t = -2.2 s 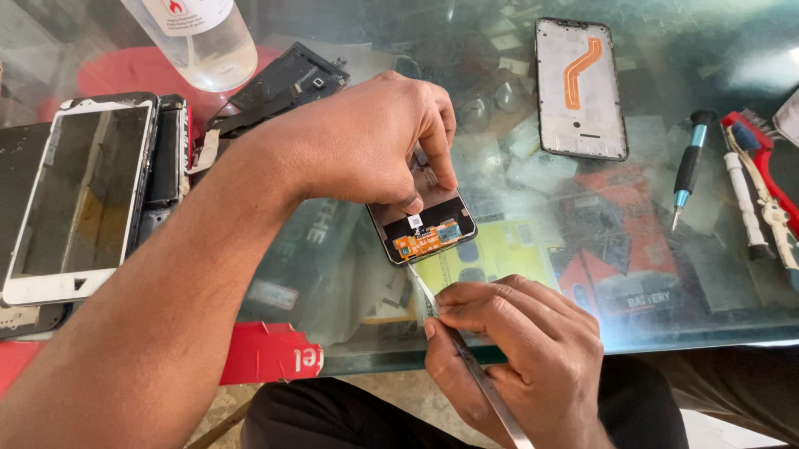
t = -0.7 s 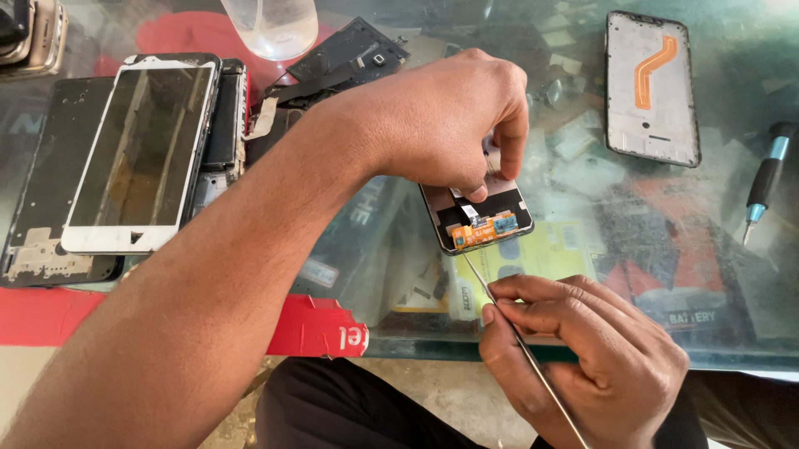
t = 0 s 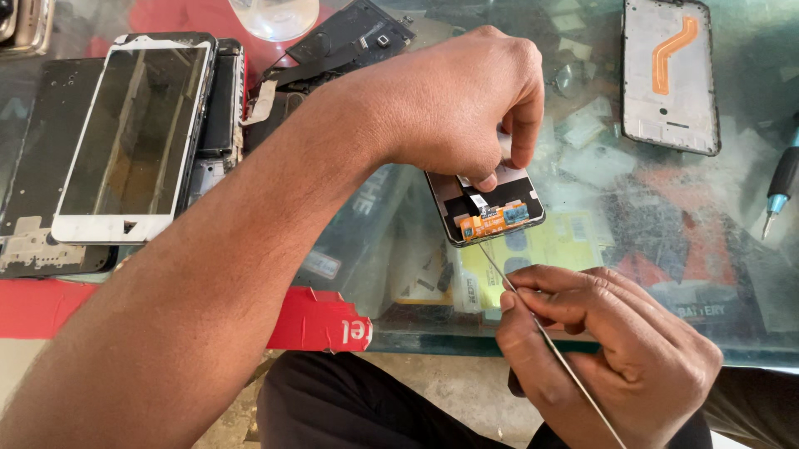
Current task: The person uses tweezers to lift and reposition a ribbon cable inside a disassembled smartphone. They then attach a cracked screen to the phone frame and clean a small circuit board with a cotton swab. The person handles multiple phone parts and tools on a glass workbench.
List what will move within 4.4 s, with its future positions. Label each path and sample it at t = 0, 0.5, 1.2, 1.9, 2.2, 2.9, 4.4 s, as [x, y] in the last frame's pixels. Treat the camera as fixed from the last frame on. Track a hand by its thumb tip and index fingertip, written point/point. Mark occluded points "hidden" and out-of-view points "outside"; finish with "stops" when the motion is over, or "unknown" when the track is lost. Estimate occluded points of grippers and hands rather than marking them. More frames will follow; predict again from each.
metal tweezers: [552, 345] [551, 346] [546, 349] [535, 351] [542, 350] [539, 352] [536, 349]
left hand: [483, 176]/[521, 155] [480, 178]/[518, 155] [476, 181]/[511, 160] [472, 175]/[511, 155] [474, 177]/[512, 156] [471, 171]/[512, 156] [471, 166]/[500, 159]
right hand: [512, 308]/[529, 293] [514, 297]/[530, 288] [504, 308]/[527, 307] [496, 312]/[522, 315] [502, 314]/[526, 309] [497, 312]/[521, 304] [497, 310]/[521, 309]

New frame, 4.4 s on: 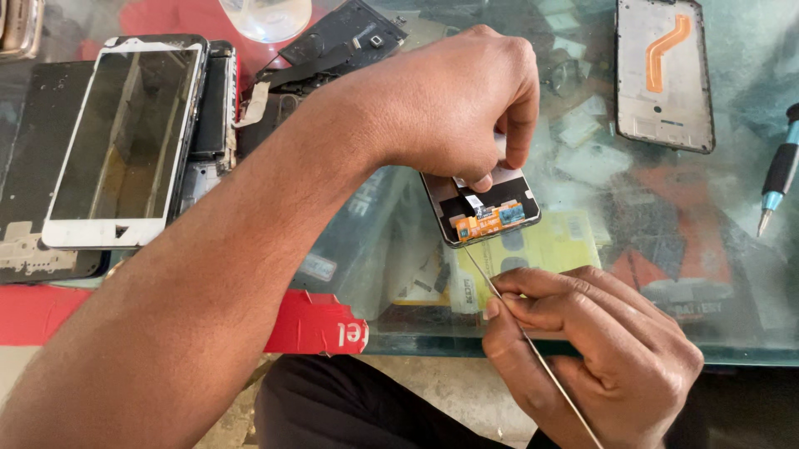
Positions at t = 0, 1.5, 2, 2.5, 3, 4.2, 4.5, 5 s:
metal tweezers: [533, 349] [533, 349] [534, 350] [543, 350] [541, 349] [523, 346] [544, 343] [547, 309]
left hand: [467, 166]/[496, 159] [472, 169]/[504, 154] [470, 172]/[504, 156] [471, 168]/[504, 158] [475, 180]/[510, 159] [473, 181]/[506, 162] [470, 180]/[502, 164] [463, 175]/[497, 166]
right hand: [494, 310]/[519, 309] [493, 310]/[520, 313] [496, 310]/[520, 309] [508, 300]/[531, 302] [508, 301]/[532, 303] [450, 329]/[495, 311] [455, 325]/[518, 309] [474, 305]/[525, 264]

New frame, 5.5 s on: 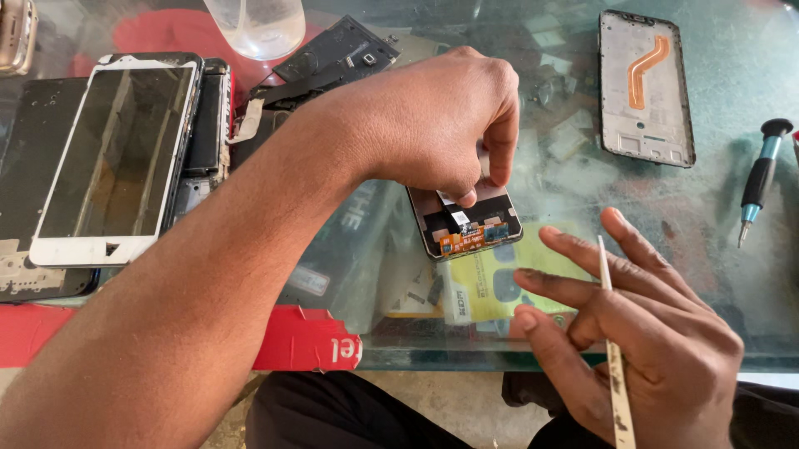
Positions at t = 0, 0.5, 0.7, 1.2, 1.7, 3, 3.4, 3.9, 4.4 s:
metal tweezers: [614, 352] [618, 340] [586, 337] [621, 331] [677, 334] [764, 422] [700, 418] [616, 418] [564, 415]
cracked black phone screen with ribbon cable: [459, 203] [459, 203] [459, 203] [439, 148] [470, 301] [392, 298] [395, 299] [387, 297] [331, 309]
grey phone frame with copper strip: [645, 89] [645, 89] [645, 89] [645, 89] [645, 89] [619, 247] [576, 270] [536, 269] [514, 259]
left hand: [454, 190]/[487, 176] [451, 169]/[487, 175] [468, 151]/[495, 158] [474, 263]/[470, 244] [446, 373]/[458, 358] [337, 377]/[363, 347] [354, 369]/[370, 351] [355, 374]/[366, 351] [280, 397]/[269, 357]
right hand: [525, 297]/[565, 352] [532, 293]/[568, 319] [504, 308]/[543, 306] [560, 255]/[552, 233] [584, 261]/[587, 222] [699, 339]/[715, 339] [627, 372]/[644, 383] [558, 372]/[565, 365] [528, 361]/[532, 344]

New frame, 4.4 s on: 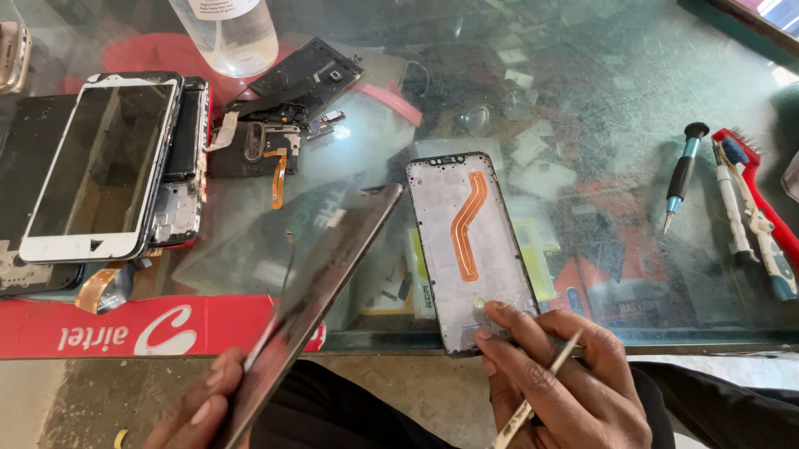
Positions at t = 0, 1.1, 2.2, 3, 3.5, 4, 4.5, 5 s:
metal tweezers: [531, 402] [640, 432] [688, 444] [632, 429] [691, 380] [778, 334] hidden hidden
cracked black phone screen with ribbon cable: [312, 312] [524, 390] [488, 392] [574, 420] [639, 441] [662, 294] [645, 206] [638, 219]
grey phone frame with copper strip: [472, 252] [471, 248] [471, 248] [471, 248] [471, 248] [464, 233] [479, 222] [484, 238]
left hand: [263, 400]/[252, 361] [482, 434]/[433, 349] outside outside outside [518, 439]/[524, 369] [485, 355]/[442, 274] [476, 352]/[470, 324]
right hand: [498, 353]/[500, 336] [571, 428]/[613, 446] outside outside [650, 419]/[670, 447] [695, 282]/[746, 330] [695, 206]/[730, 250] [691, 221]/[734, 266]

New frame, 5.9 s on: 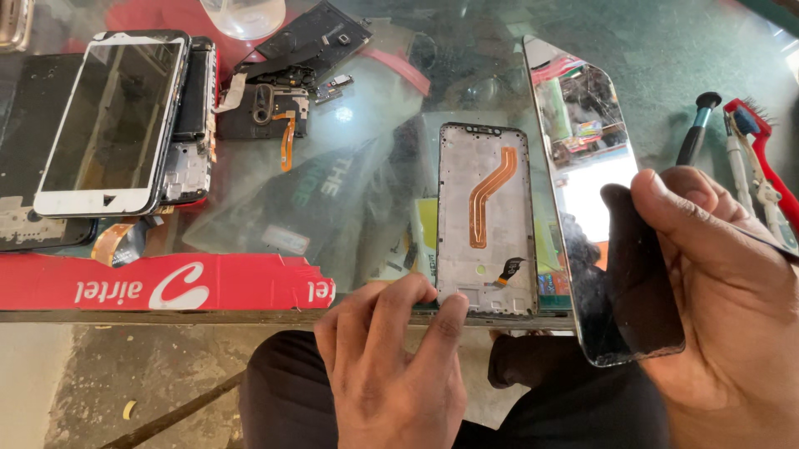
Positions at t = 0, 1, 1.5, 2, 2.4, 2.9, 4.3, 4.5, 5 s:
metal tweezers: [772, 247] [775, 135] [778, 66] hidden hidden hidden [690, 100] [668, 103] [657, 117]
cracked black phone screen with ribbon cable: [602, 206] [628, 47] [580, 49] [609, 38] [605, 46] [570, 105] [495, 85] [487, 75] [475, 84]
grey phone frame with copper strip: [487, 218] [472, 150] [452, 138] [452, 138] [452, 138] [446, 135] [451, 171] [474, 225] [480, 231]
left hand: [444, 334]/[455, 302] [448, 234]/[459, 175] [450, 225]/[427, 142] [451, 232]/[422, 156] [451, 234]/[418, 159] [454, 227]/[416, 155] [465, 239]/[413, 141] stops
right hand: [664, 186]/[691, 205] outside outside/[659, 17] outside/[678, 20] outside/[680, 16] [641, 59]/[666, 84] [557, 63]/[605, 61] [541, 63]/[605, 52] [524, 70]/[592, 61]

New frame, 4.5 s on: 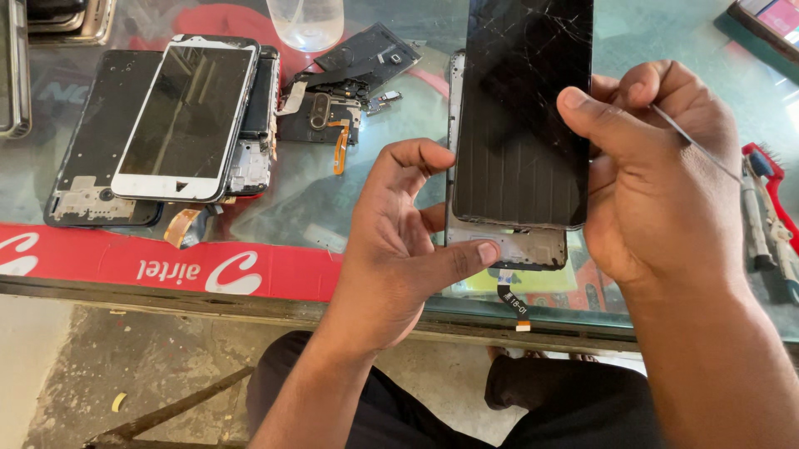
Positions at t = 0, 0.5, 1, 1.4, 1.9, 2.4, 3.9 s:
metal tweezers: [693, 141] [683, 153] [666, 176] [641, 215] [683, 265] [680, 268] [653, 327]
cracked black phone screen with ribbon cable: [524, 102] [514, 109] [509, 121] [505, 127] [512, 135] [526, 142] [510, 245]
grey phone frame with copper strip: [499, 239] [505, 246] [507, 255] [505, 263] [508, 273] hidden hidden
left hand: [495, 251]/[450, 159] [493, 249]/[449, 154] [471, 261]/[440, 151] [470, 258]/[429, 143] [480, 259]/[436, 129] [479, 248]/[448, 123] [461, 249]/[474, 227]
right hand: [577, 95]/[637, 92] [561, 101]/[625, 98] [558, 114]/[626, 119] [545, 132]/[607, 176] [576, 172]/[619, 227] [564, 205]/[624, 233] [548, 252]/[546, 222]

